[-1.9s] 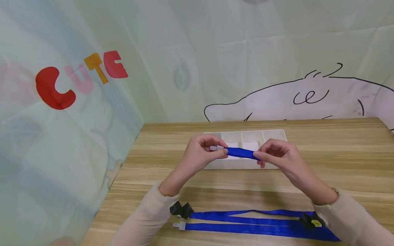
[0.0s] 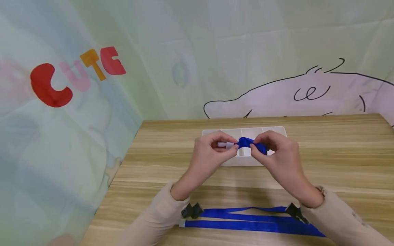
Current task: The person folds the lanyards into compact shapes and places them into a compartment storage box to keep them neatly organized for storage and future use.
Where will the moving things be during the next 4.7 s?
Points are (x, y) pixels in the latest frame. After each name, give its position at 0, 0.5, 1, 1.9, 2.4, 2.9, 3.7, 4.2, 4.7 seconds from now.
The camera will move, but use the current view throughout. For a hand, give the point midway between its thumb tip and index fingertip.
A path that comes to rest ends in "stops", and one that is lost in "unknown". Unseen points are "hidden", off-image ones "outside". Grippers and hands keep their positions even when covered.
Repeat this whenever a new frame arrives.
left hand: (230, 145) (232, 145) (230, 144) (229, 144) (224, 142) (220, 142) (223, 144) (230, 144) (233, 144)
right hand: (245, 146) (237, 144) (236, 148) (240, 140) (246, 145) (248, 149) (248, 144) (243, 143) (235, 144)

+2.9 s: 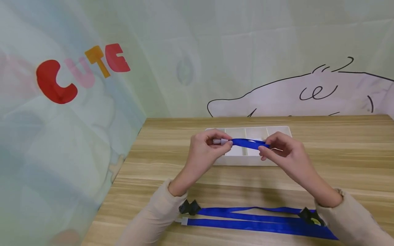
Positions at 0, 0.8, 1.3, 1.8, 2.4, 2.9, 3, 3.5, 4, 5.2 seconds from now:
blue lanyard with white clip: (247, 143) (249, 142) (249, 140) (246, 139) (242, 137) (244, 138) (244, 138) (247, 142) (247, 144) (245, 136)
left hand: (224, 142) (227, 143) (234, 143) (237, 144) (238, 143) (238, 144) (238, 144) (236, 144) (237, 143) (201, 132)
right hand: (253, 148) (253, 144) (248, 143) (240, 143) (239, 141) (239, 143) (239, 143) (236, 143) (236, 147) (236, 137)

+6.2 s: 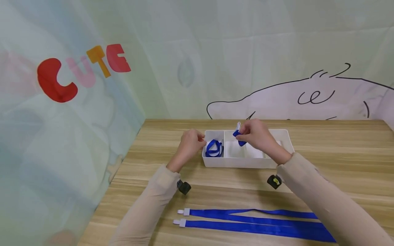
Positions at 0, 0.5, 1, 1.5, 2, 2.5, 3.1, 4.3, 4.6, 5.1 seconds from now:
blue lanyard with white clip: (239, 137) (237, 139) (235, 144) (232, 144) hidden hidden (227, 150) (234, 151) stops
right hand: (231, 137) (228, 139) (227, 145) (227, 143) (225, 143) (224, 145) (223, 148) (225, 141) (227, 140) (233, 142)

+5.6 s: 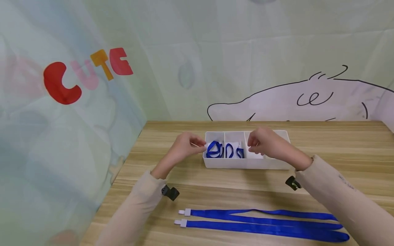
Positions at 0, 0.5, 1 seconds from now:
left hand: (198, 146) (197, 168) (191, 192)
right hand: (241, 149) (259, 163) (293, 179)

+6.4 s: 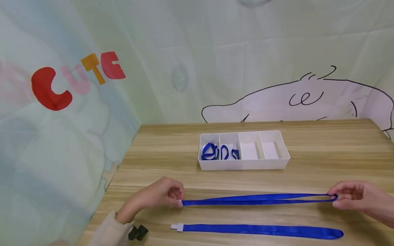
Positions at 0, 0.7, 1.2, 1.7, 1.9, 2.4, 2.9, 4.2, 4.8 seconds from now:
blue lanyard with white clip: (257, 200) (254, 197) (255, 194) (256, 190) (256, 189) (258, 187) (257, 185) (260, 184) (257, 185)
left hand: (175, 202) (173, 198) (172, 196) (172, 191) (172, 189) (172, 185) (173, 178) (186, 172) (198, 168)
right hand: (322, 195) (321, 194) (322, 192) (323, 189) (323, 188) (328, 185) (329, 184) (322, 171) (308, 166)

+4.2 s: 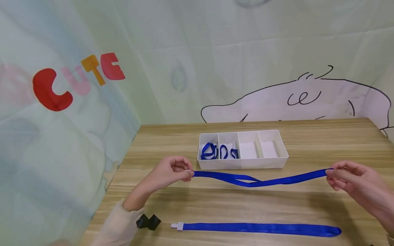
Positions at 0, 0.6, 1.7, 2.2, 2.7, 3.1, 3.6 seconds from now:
blue lanyard with white clip: (259, 182) (255, 183) (244, 178) (241, 176) (238, 172) stops
left hand: (186, 172) (197, 167) (224, 162) (229, 161) (232, 158) stops
right hand: (320, 169) (306, 165) (256, 159) (244, 158) (237, 159) (233, 160) (231, 158)

